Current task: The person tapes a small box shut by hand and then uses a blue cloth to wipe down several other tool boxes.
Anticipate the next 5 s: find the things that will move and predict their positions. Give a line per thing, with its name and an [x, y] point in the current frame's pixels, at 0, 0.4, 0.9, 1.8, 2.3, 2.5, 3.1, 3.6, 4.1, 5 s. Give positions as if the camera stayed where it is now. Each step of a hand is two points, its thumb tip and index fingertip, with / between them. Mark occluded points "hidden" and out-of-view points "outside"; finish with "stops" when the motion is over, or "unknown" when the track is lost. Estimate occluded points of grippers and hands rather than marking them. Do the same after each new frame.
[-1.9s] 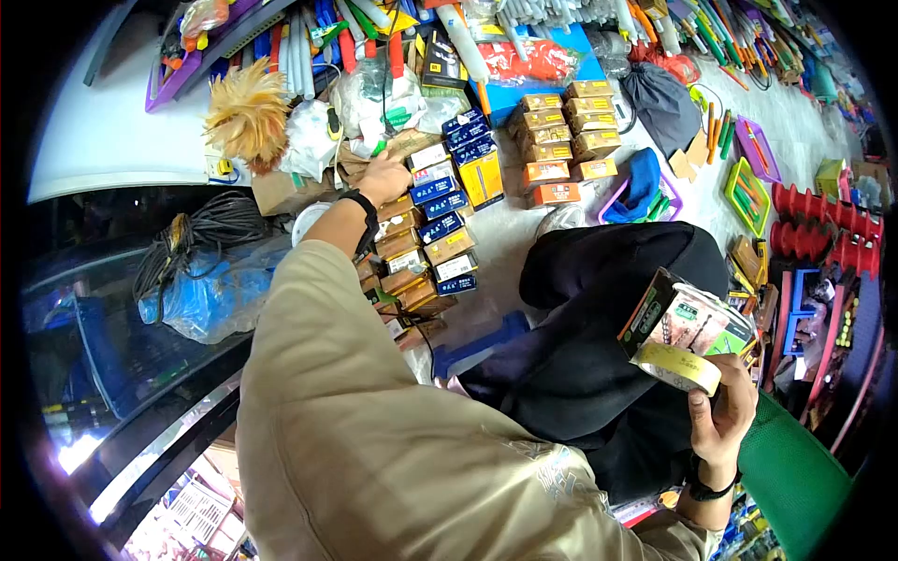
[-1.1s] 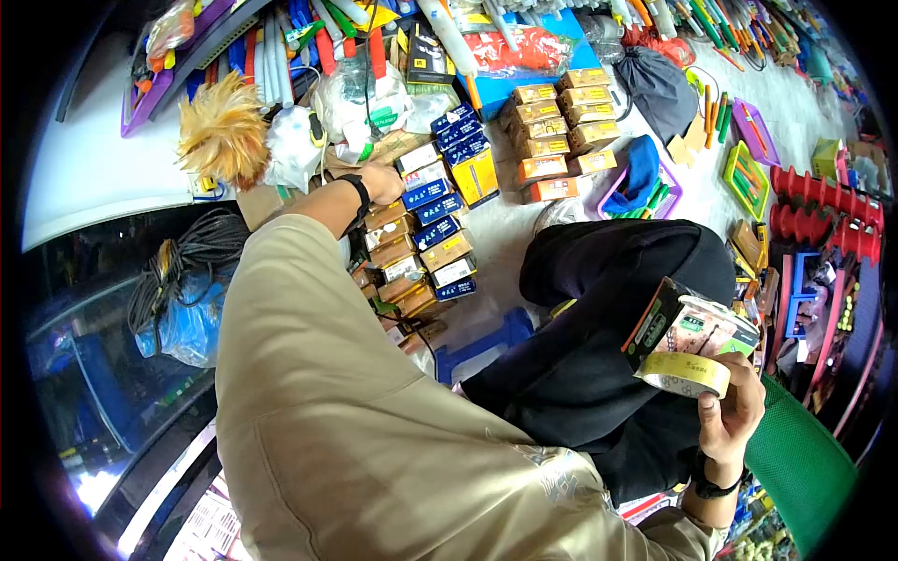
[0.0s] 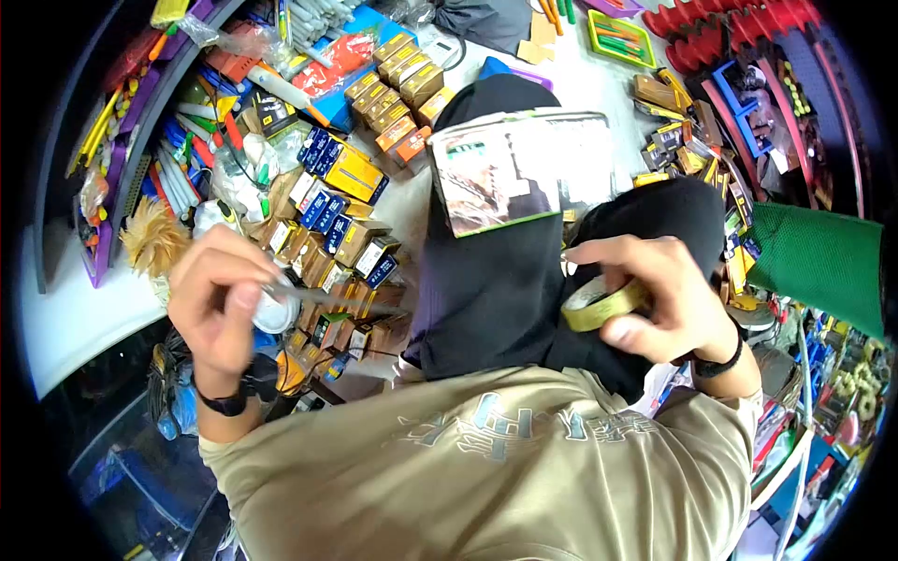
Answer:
roll of clear yellowish tape: [603, 302] [643, 389] [703, 331] [750, 279] [696, 304] [669, 318] [679, 316] [657, 275] [591, 151] [531, 71]
thin metal blade tool: [316, 296] [575, 342] [581, 317] stops
left hand: [260, 270]/[266, 273] [609, 317]/[594, 321] [632, 346]/[661, 279] [752, 302]/[744, 202] [674, 295]/[662, 286] [650, 318]/[643, 310] [626, 351]/[659, 282] [602, 300]/[603, 254] [496, 112]/[500, 116] [510, 123]/[506, 117]
right hand: [606, 336]/[579, 253] [647, 383]/[647, 378] [708, 363]/[723, 308] [741, 323]/[771, 258] [707, 344]/[697, 290] [647, 362]/[679, 297] [683, 304]/[663, 272] [659, 228]/[644, 210] [634, 170]/[624, 125] [530, 36]/[529, 69]

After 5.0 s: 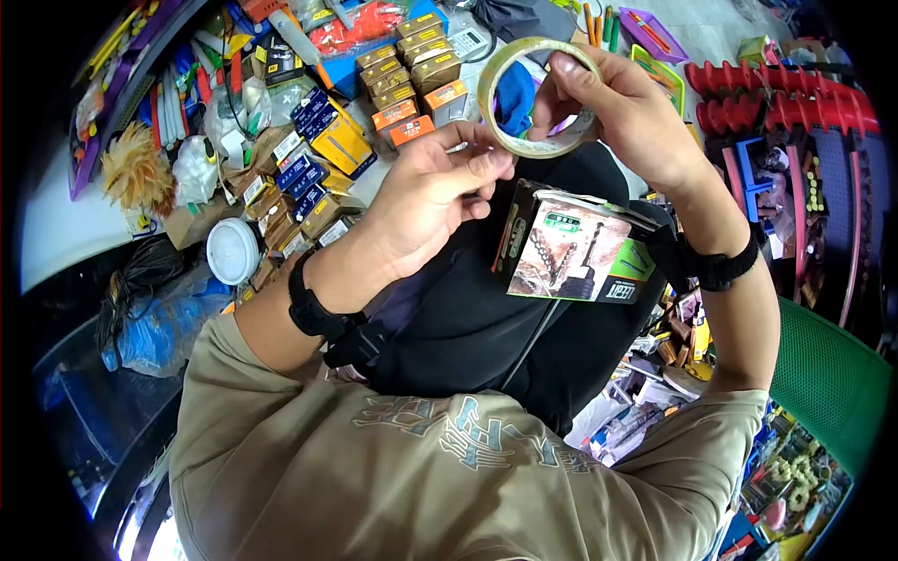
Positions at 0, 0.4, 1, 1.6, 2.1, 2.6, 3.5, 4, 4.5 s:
roll of clear yellowish tape: [540, 98] [544, 136] [552, 146] [670, 166] [604, 112] [566, 108] [544, 135] [614, 147] [674, 237]
green and black LEEBIT drill bit box: [578, 247] [578, 247] [584, 255] [592, 258] [588, 254] [588, 254] [588, 254] [594, 267] [599, 278]
left hand: [498, 151]/[498, 142] [512, 187]/[502, 181] [540, 248]/[520, 189] [544, 235]/[539, 164] [585, 202]/[576, 130] [511, 180]/[506, 149] [526, 258]/[522, 211] [545, 247]/[564, 180] [556, 241]/[604, 194]
right hand: [552, 59]/[540, 95] [546, 94]/[549, 119] [558, 128]/[558, 132] [678, 138]/[667, 143] [622, 74]/[598, 77] [577, 68]/[559, 76] [531, 98]/[532, 108] [612, 110]/[613, 111] [677, 213]/[668, 199]

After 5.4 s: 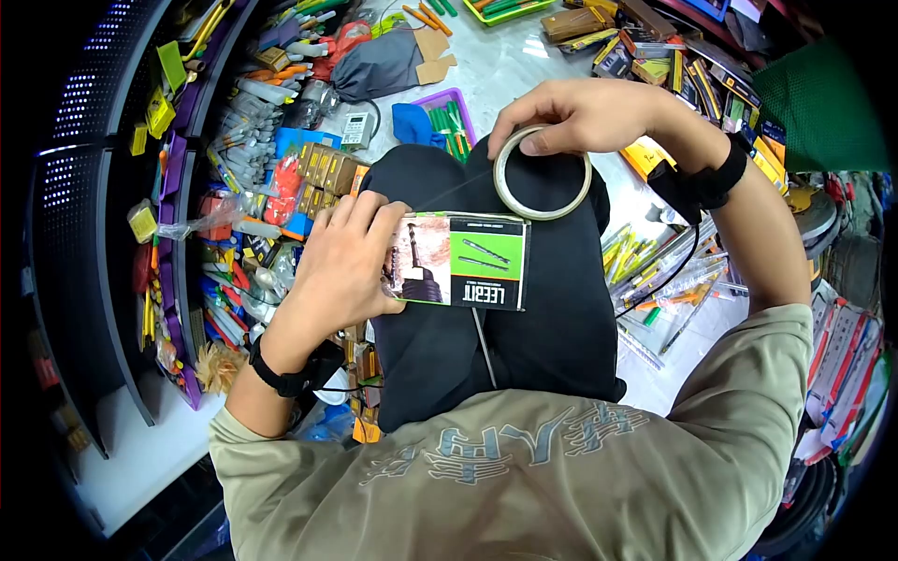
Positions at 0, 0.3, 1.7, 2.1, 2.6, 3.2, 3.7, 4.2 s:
roll of clear yellowish tape: [542, 173] [571, 198] [572, 262] [565, 277] [591, 325] [528, 326] [448, 319] [411, 327]
green and black LEEBIT drill bit box: [452, 261] [456, 258] [467, 256] [470, 256] [490, 231] [429, 216] [386, 253] [349, 259]
left hand: [388, 293]/[403, 204] [405, 293]/[414, 202] [484, 300]/[535, 229] [498, 295]/[526, 211] [519, 295]/[521, 164] [487, 290]/[427, 156] [424, 282]/[389, 215] [270, 295]/[305, 178]
right hand: [524, 152]/[497, 157] [563, 183]/[533, 175] [582, 259]/[540, 217] [576, 291]/[550, 225] [591, 341]/[579, 243] [531, 343]/[511, 215] [439, 336]/[416, 216] [428, 371]/[406, 244]

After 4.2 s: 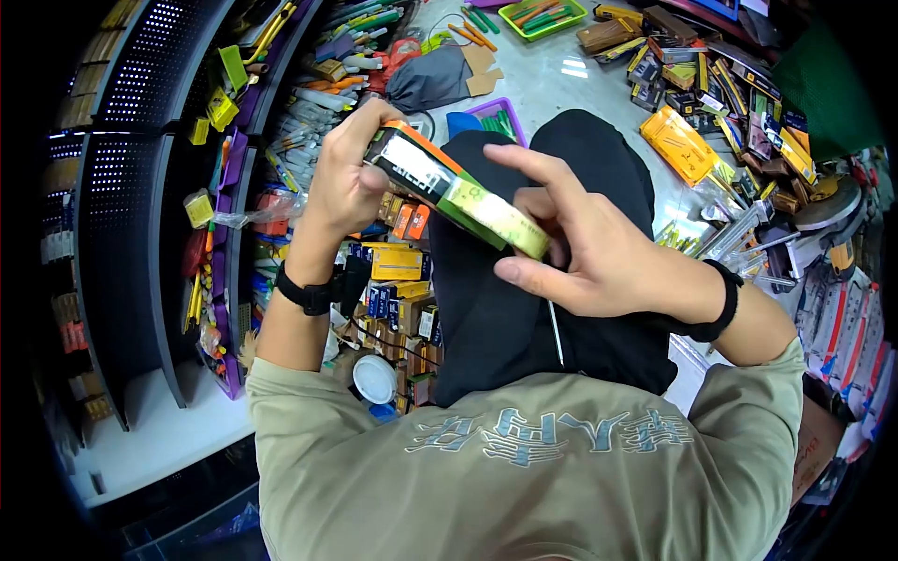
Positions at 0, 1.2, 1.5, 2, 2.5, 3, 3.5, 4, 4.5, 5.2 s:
roll of clear yellowish tape: [498, 219] [533, 218] [534, 193] [535, 197] [536, 229] [505, 222] [490, 210] [462, 268] [496, 262] [534, 232]
green and black LEEBIT drill bit box: [438, 182] [434, 196] [448, 177] [448, 173] [468, 166] [464, 178] [432, 171] [417, 144] [412, 139] [425, 163]
left hand: [379, 176]/[399, 124] [358, 167]/[395, 156] [397, 144]/[411, 140] [440, 213]/[442, 128] [478, 201]/[499, 120] [492, 194]/[481, 112] [436, 115]/[410, 96] [367, 95]/[373, 84] [338, 92]/[397, 95] [336, 135]/[420, 118]
right hand: [509, 270]/[498, 145] [538, 220]/[507, 191] [533, 174]/[511, 158] [538, 172]/[509, 162] [542, 216]/[533, 170] [511, 235]/[525, 193] [485, 237]/[477, 163] [456, 304]/[444, 189] [494, 291]/[486, 199] [536, 267]/[559, 242]

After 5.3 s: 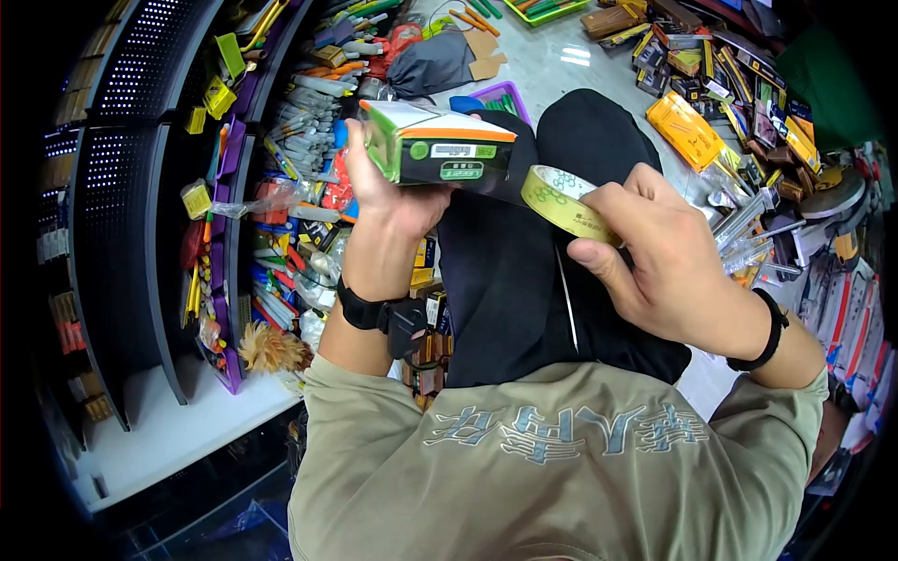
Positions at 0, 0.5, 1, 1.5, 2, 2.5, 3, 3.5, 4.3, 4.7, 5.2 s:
roll of clear yellowish tape: [570, 205] [603, 189] [624, 221] [610, 191] [617, 164] [616, 187] [637, 120] [613, 104] [654, 132] [630, 112] [601, 111]
green and black LEEBIT drill bit box: [438, 143] [444, 174] [444, 167] [436, 176] [495, 180] [521, 220] [548, 276] [568, 211] [593, 253] [598, 253] [579, 249]
left hand: [360, 117]/[430, 96] [412, 134]/[478, 119] [409, 123]/[472, 100] [400, 137]/[467, 108] [437, 143]/[505, 117] [481, 170]/[531, 160] [508, 310]/[555, 223] [553, 259]/[540, 152] [632, 204]/[624, 136] [625, 183]/[616, 127] [607, 177]/[588, 145]
right hand: [572, 244]/[596, 218] [600, 227]/[624, 225] [618, 265]/[649, 272] [600, 224]/[626, 228] [594, 225]/[632, 219] [619, 254]/[670, 215] [677, 231]/[663, 173] [667, 130]/[655, 91] [657, 154]/[635, 130] [613, 192]/[657, 71] [621, 161]/[601, 159]

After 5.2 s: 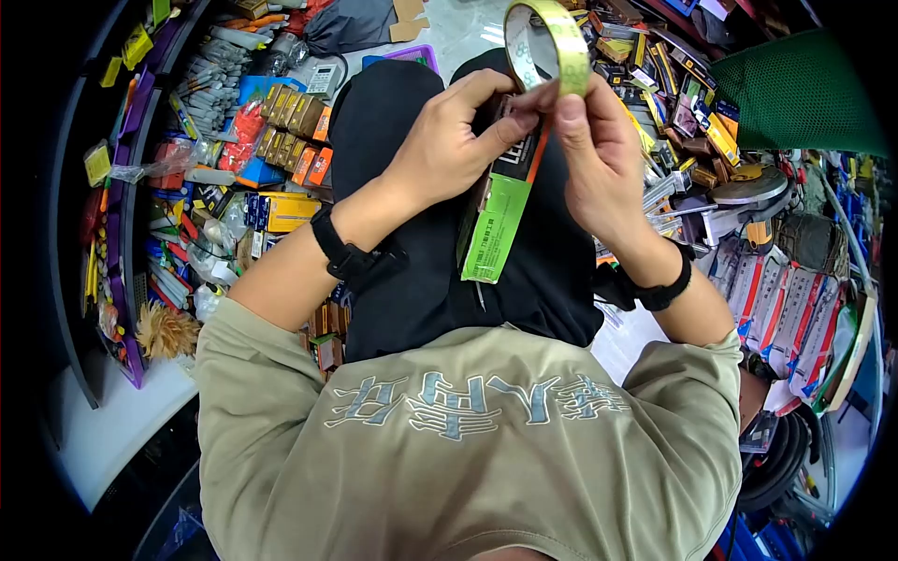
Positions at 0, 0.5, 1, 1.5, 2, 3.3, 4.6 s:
roll of clear yellowish tape: [546, 52] [593, 82] [597, 94] [611, 193] [622, 262] [547, 284] [513, 219]
green and black LEEBIT drill bit box: [501, 194] [523, 204] [535, 207] [537, 174] [532, 177] [533, 169] [453, 137]
thin metal blade tool: [480, 296] [480, 296] [480, 296] [480, 296] [480, 296] [480, 296] [624, 304]
left hand: [537, 123]/[517, 93] [454, 288]/[549, 127] [493, 270]/[587, 191] [526, 251]/[553, 127] [534, 249]/[545, 117] [537, 226]/[534, 99] [459, 187]/[481, 132]
right hand: [561, 100]/[536, 101] [618, 137]/[583, 129] [638, 108]/[606, 111] [664, 182]/[627, 187] [673, 233]/[624, 234] [554, 244]/[553, 205] [635, 295]/[600, 278]

